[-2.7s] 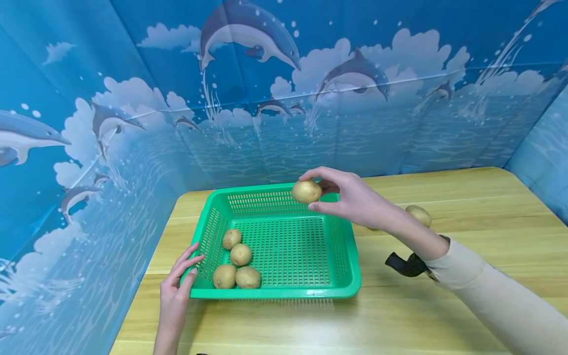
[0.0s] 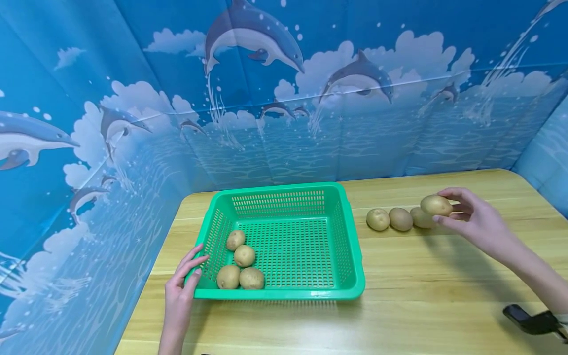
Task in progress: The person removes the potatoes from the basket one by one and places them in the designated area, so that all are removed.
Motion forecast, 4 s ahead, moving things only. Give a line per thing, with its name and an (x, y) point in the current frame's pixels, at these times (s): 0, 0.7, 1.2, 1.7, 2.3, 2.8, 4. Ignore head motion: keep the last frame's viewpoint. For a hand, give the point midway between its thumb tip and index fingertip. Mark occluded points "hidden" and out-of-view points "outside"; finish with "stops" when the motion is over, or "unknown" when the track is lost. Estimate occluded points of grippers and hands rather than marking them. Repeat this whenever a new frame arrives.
yellow potato: (436, 206) (450, 208) (451, 213) (449, 214) (446, 212) stops
right hand: (446, 206) (456, 207) (458, 212) (454, 213) (452, 213) (451, 211) (415, 206)

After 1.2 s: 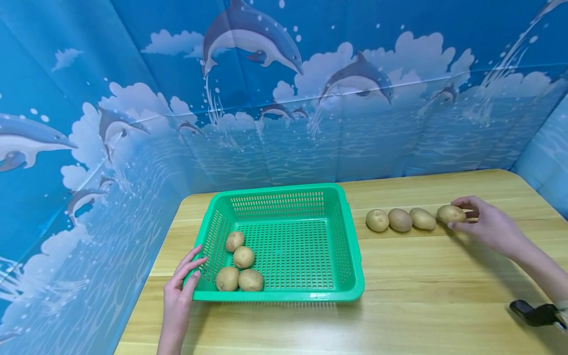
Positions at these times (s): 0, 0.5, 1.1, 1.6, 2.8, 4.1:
right hand: (457, 213) (454, 214) (451, 213) (450, 212) (415, 207) (352, 217)

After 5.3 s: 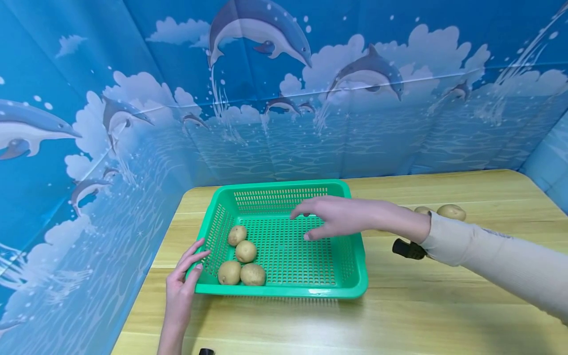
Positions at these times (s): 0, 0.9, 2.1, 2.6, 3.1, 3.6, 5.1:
yellow-brown potato: (237, 236) (237, 236) (237, 236) (236, 237) (236, 237) (236, 238) (230, 225)
right hand: (305, 230) (271, 221) (247, 232) (245, 232) (242, 235) (243, 236) (238, 225)

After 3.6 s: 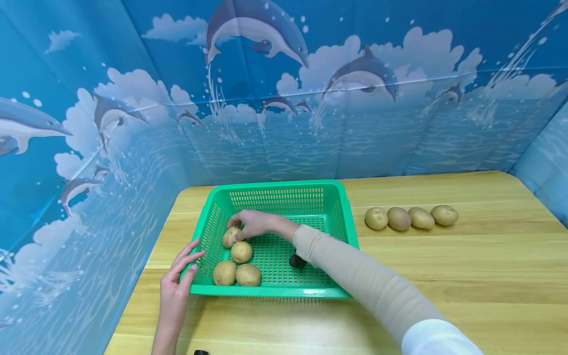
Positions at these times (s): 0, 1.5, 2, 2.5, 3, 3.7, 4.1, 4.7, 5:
yellow-brown potato: (232, 237) (226, 223) (234, 220) (242, 211) (250, 204) (275, 196) (292, 193) (316, 195) (329, 199)
right hand: (239, 234) (234, 223) (242, 221) (250, 212) (259, 205) (286, 197) (302, 195) (327, 197) (340, 200)

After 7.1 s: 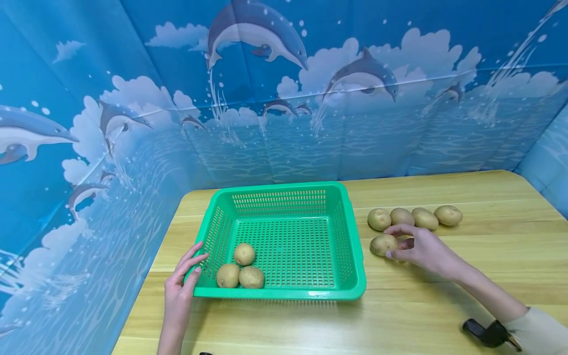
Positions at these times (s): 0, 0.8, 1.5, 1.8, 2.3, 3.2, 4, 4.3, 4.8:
right hand: (394, 243) (397, 240) (403, 236) (396, 231) (381, 230) (349, 232) (319, 244) (306, 242) (290, 234)

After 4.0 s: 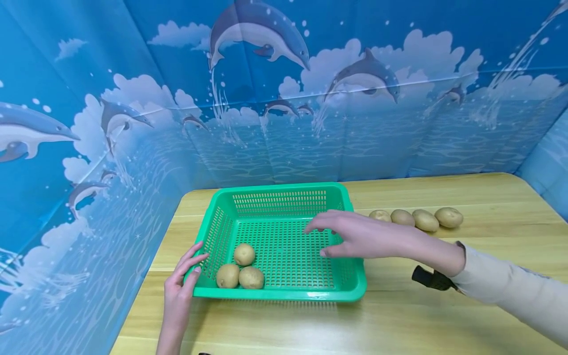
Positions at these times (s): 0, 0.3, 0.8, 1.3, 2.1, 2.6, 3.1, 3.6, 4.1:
right hand: (319, 245) (307, 242) (291, 234) (269, 228) (252, 237) (250, 246) (250, 254) (251, 255) (252, 247)

